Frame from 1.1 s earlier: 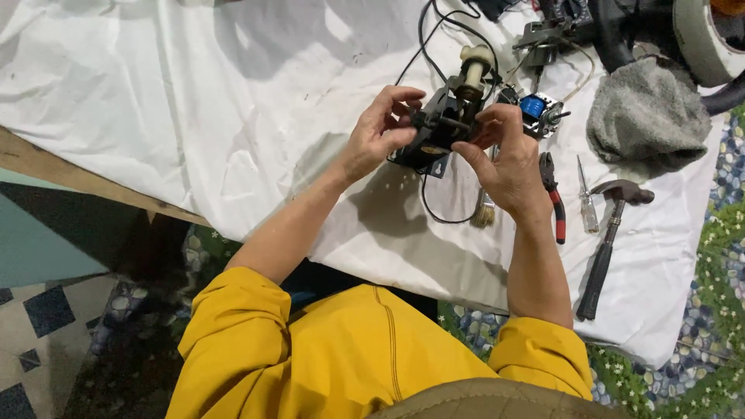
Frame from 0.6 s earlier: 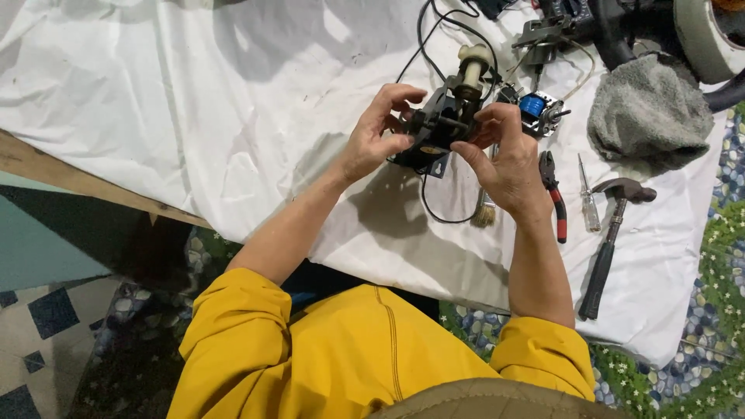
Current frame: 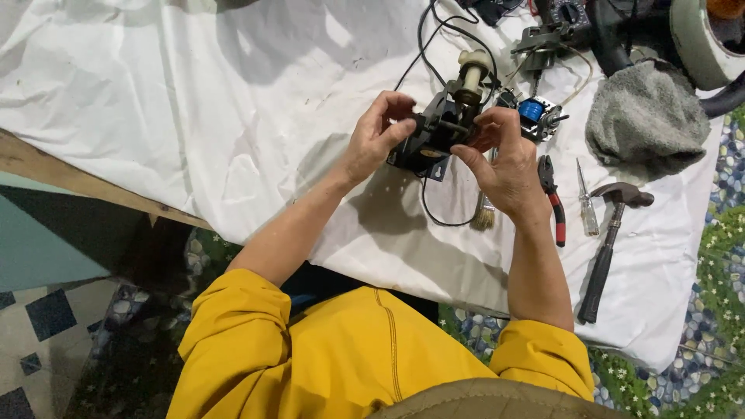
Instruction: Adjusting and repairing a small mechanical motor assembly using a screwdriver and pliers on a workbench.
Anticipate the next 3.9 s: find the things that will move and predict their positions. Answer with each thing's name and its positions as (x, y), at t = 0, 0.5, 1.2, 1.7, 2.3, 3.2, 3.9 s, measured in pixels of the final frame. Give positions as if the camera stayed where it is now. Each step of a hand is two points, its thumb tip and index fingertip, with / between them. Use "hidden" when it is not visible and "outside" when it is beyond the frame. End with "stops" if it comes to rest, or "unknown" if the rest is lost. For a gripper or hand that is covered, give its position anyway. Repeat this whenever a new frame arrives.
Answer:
left hand: (415, 123)/(414, 102) (416, 128)/(417, 101) (418, 126)/(417, 118) (416, 127)/(414, 112) (419, 127)/(415, 111) (428, 144)/(429, 104) (418, 127)/(416, 109)

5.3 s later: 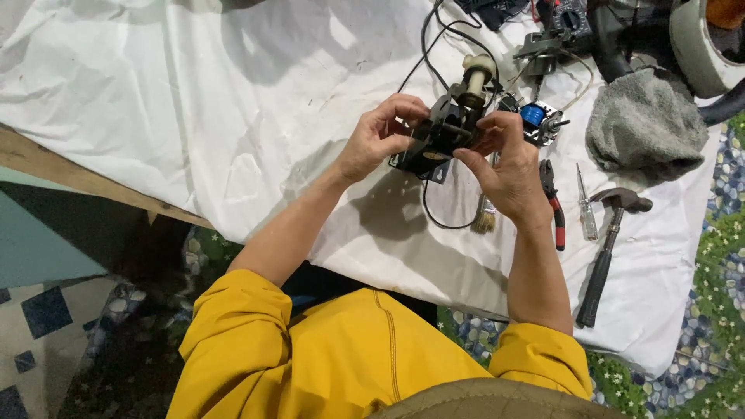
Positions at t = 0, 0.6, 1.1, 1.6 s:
right hand: (456, 151)/(483, 123) (464, 154)/(462, 144) (464, 154)/(463, 149) (461, 155)/(459, 151)

